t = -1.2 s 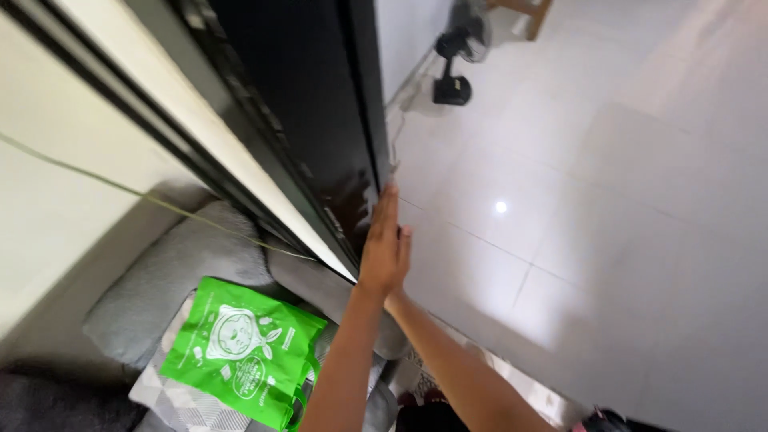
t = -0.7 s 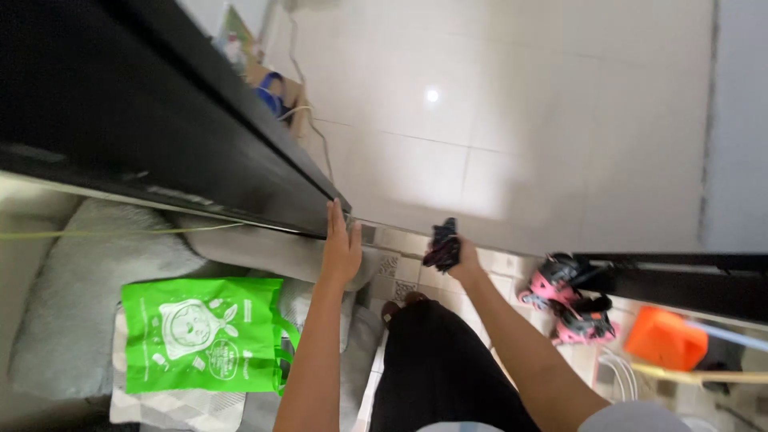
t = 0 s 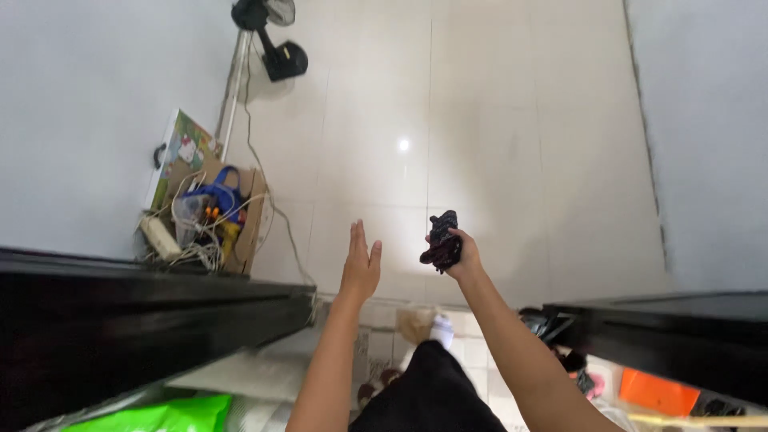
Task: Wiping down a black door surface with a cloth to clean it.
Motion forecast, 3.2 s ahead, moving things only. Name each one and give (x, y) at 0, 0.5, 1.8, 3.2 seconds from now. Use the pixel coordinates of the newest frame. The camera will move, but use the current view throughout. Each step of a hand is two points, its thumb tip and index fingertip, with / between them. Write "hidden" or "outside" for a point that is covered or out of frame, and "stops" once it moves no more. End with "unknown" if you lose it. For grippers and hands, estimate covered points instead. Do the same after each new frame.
dark patterned cloth: (442, 242) (506, 126) outside outside
left hand: (378, 241)/(358, 221) (454, 106)/(429, 87) outside outside
right hand: (451, 229)/(436, 226) (518, 109)/(497, 110) outside outside

